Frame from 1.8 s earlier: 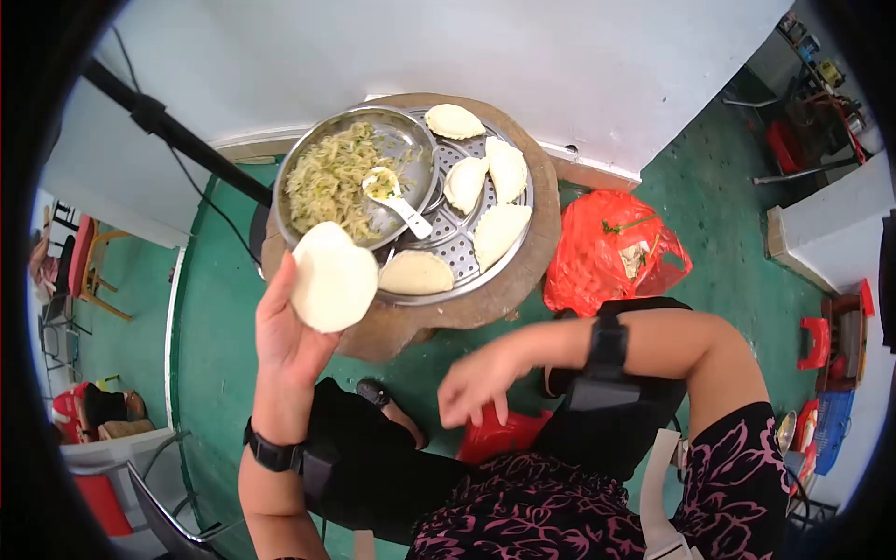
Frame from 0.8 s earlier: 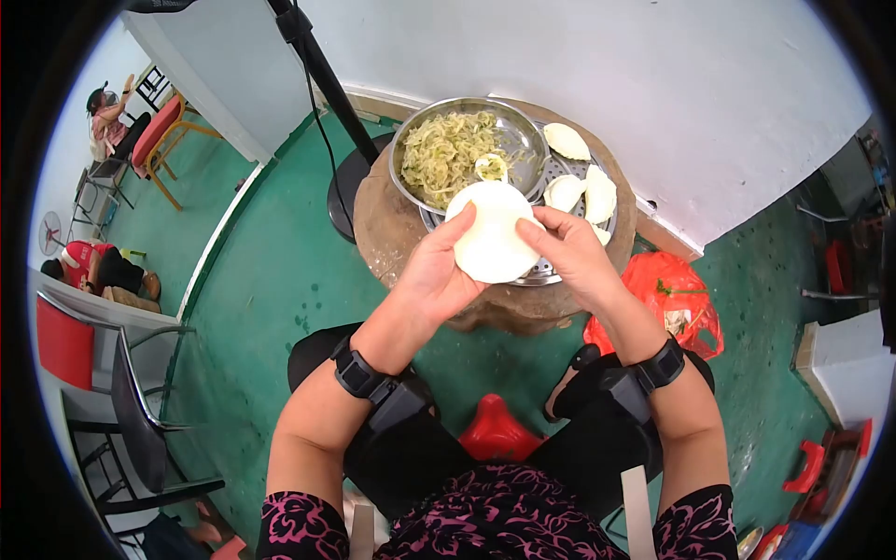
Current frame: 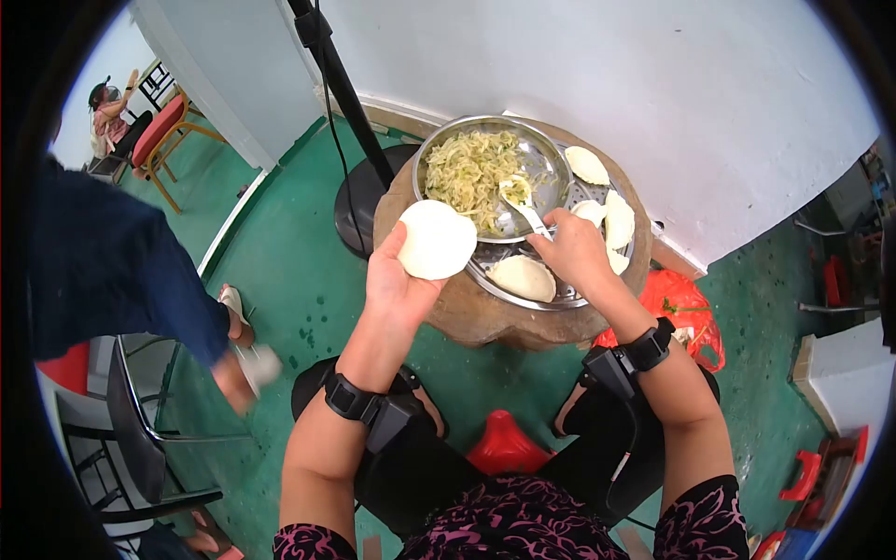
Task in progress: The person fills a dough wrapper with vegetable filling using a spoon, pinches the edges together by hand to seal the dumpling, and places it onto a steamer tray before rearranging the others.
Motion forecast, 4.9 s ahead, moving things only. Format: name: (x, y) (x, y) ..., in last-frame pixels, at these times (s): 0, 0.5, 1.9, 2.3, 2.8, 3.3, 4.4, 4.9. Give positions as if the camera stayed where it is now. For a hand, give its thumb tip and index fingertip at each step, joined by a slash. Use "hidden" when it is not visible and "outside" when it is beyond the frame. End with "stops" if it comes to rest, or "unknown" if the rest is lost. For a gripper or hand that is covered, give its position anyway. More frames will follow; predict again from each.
round dough wrapper: (435, 239) (422, 236) (425, 233) (429, 235) (431, 238) (453, 189) (484, 181) (483, 181)
white soup spoon: (525, 207) (549, 151) (544, 161) (539, 183) (548, 187) (554, 145) (516, 168) (519, 167)
left hand: (400, 220)/(430, 208) (392, 219)/(416, 209) (404, 210)/(422, 209) (407, 214)/(424, 211) (410, 215)/(427, 212) (426, 168)/(454, 162) (453, 157)/(482, 148) (458, 164)/(481, 153)
right hand: (535, 239)/(551, 226) (565, 153)/(568, 156) (563, 156)/(562, 164) (560, 173)/(559, 180) (576, 182)/(573, 189) (594, 142)/(594, 149) (554, 197)/(552, 186) (552, 206)/(552, 190)

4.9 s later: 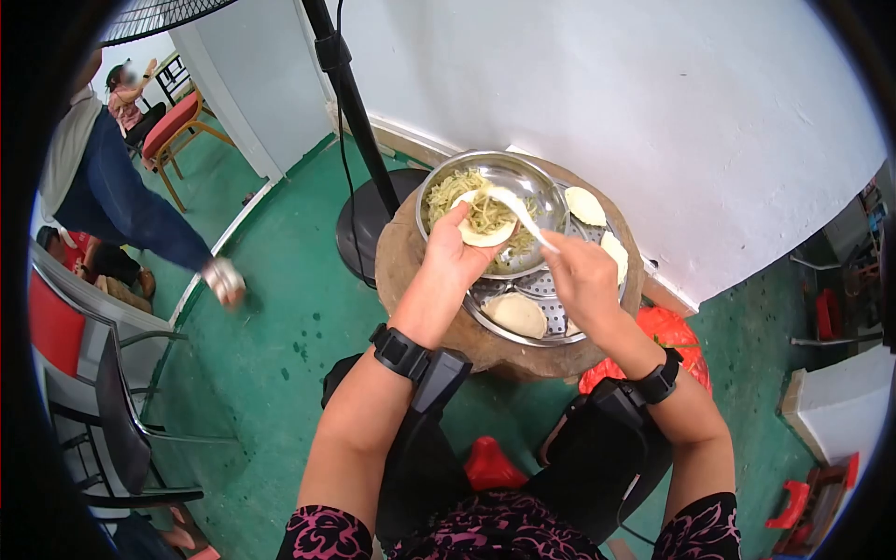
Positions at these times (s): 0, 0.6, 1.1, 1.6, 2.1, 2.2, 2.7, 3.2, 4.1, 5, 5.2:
round dough wrapper: (484, 220) (484, 224) (485, 226) (492, 230) (489, 231) (490, 231) (494, 233) (501, 235) (495, 240) (486, 246) (482, 246)
white soup spoon: (519, 211) (513, 232) (520, 225) (537, 209) (546, 195) (556, 192) (585, 205) (570, 216) (543, 216) (521, 231) (522, 227)
left hand: (462, 202)/(485, 192) (467, 204)/(489, 198) (471, 206)/(489, 198) (477, 206)/(495, 201) (474, 207)/(492, 202) (474, 206)/(493, 200) (488, 216)/(499, 207) (497, 216)/(508, 208) (489, 222)/(501, 209) (471, 222)/(495, 214) (464, 220)/(488, 214)
right hand: (548, 251)/(549, 236) (556, 270)/(546, 254) (564, 268)/(554, 247) (587, 254)/(576, 233) (589, 226)/(592, 216) (598, 220)/(600, 210) (618, 210)/(611, 215) (594, 228)/(594, 232) (571, 241)/(573, 237) (550, 251)/(555, 252) (555, 247)/(556, 245)

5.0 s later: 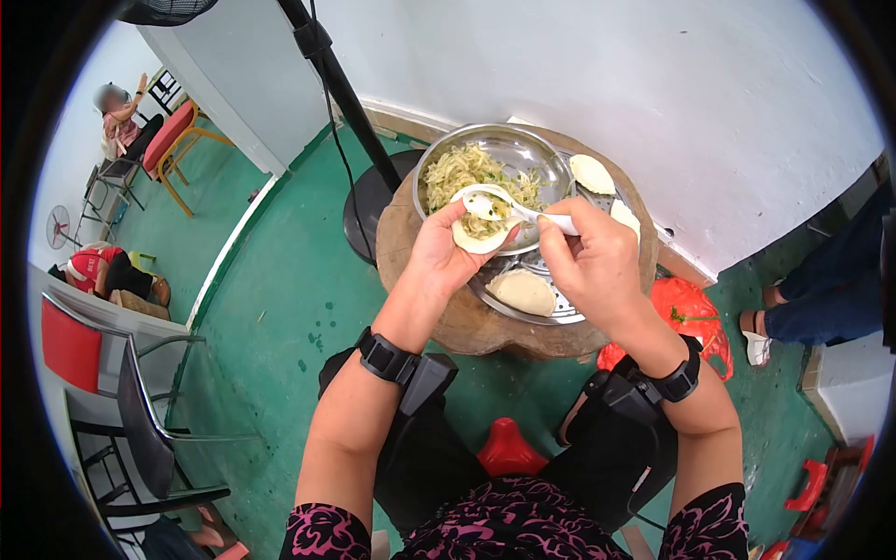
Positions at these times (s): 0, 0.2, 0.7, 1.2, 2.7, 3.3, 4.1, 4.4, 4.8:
round dough wrapper: (483, 224) (479, 224) (447, 219) (444, 222) (460, 214) stops
white soup spoon: (512, 206) (513, 201) (557, 182) (547, 193) (525, 161) (509, 195) (510, 205) (522, 195) (531, 180)
left hand: (465, 199)/(491, 189) (457, 198)/(484, 189) (427, 200)/(450, 193) (423, 202)/(448, 196) (439, 195)/(463, 188) (448, 193)/(473, 183) (448, 198)/(471, 184) stops
right hand: (546, 226)/(551, 227) (550, 221)/(551, 219) (567, 178)/(568, 178) (579, 183)/(572, 187) (581, 160)/(575, 162) (544, 236)/(535, 219) (551, 234)/(543, 217) (566, 219)/(557, 202) (576, 195)/(565, 182)

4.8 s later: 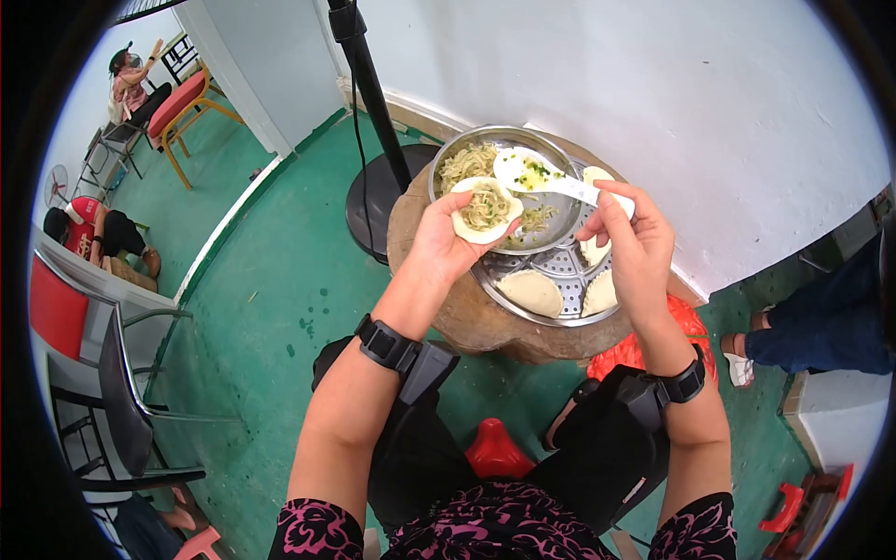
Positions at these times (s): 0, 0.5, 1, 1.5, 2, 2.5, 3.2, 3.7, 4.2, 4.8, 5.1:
round dough wrapper: (484, 210) (486, 212) (487, 214) (487, 216) (488, 216) (525, 293) (543, 351) (533, 352) (535, 355) (538, 348) (546, 352)
white soup spoon: (557, 182) (524, 190) (531, 175) (531, 185) (573, 208) (540, 225) stops
right hand: (604, 200)/(593, 187) (561, 239)/(560, 223) (564, 230)/(563, 213) (565, 238)/(565, 223) (597, 210)/(595, 202) (606, 270)/(609, 255) (573, 370)/(573, 340) (564, 368)/(565, 340) (569, 362)/(570, 347) (578, 356)/(578, 325) (571, 368)/(576, 324)

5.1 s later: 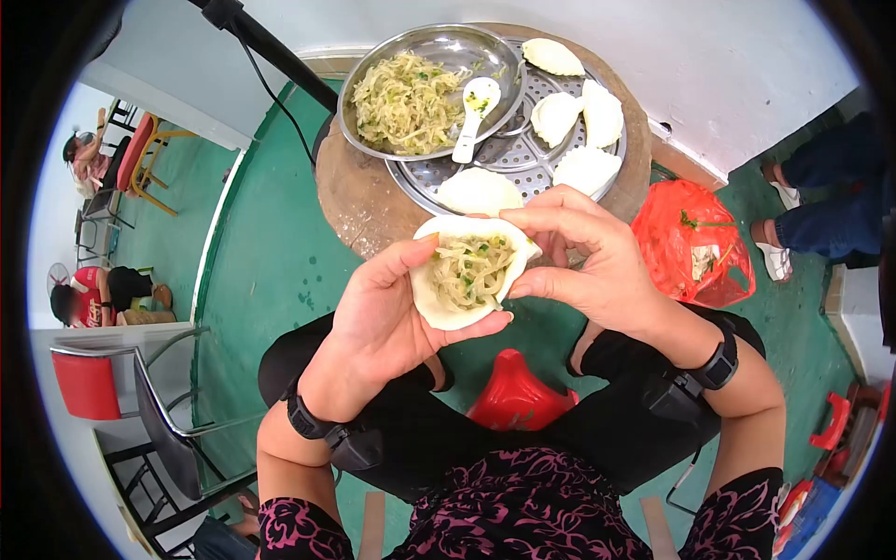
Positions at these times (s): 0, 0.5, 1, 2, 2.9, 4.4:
left hand: (422, 238)/(480, 223) (429, 233)/(484, 216) (469, 257)/(486, 221) (477, 260)/(501, 232) (495, 278)/(508, 236) (500, 269)/(519, 235)
right hand: (514, 288)/(505, 221) (517, 272)/(512, 243) (531, 260)/(528, 248) (519, 301)/(502, 230) (523, 295)/(542, 278) (531, 288)/(528, 236)

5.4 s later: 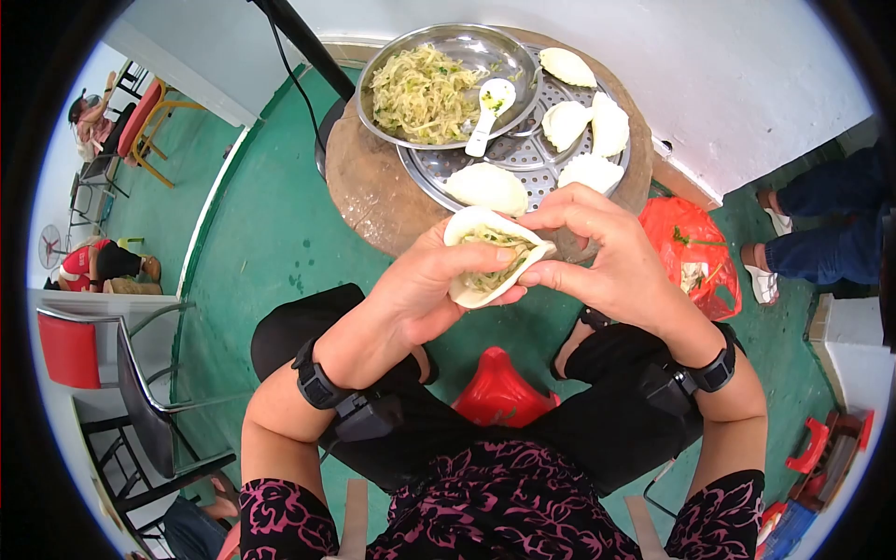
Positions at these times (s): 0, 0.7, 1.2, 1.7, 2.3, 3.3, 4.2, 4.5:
left hand: (510, 249)/(523, 219) (511, 253)/(526, 225) (488, 224)/(516, 211) (504, 235)/(526, 222) (508, 243)/(525, 224) (496, 238)/(524, 225) (511, 259)/(532, 240) (498, 244)/(530, 228)
right hand: (536, 275)/(530, 227) (540, 260)/(535, 237) (539, 275)/(530, 188) (529, 284)/(517, 222) (529, 273)/(513, 230) (539, 285)/(515, 217) (528, 281)/(508, 234) (533, 263)/(520, 243)

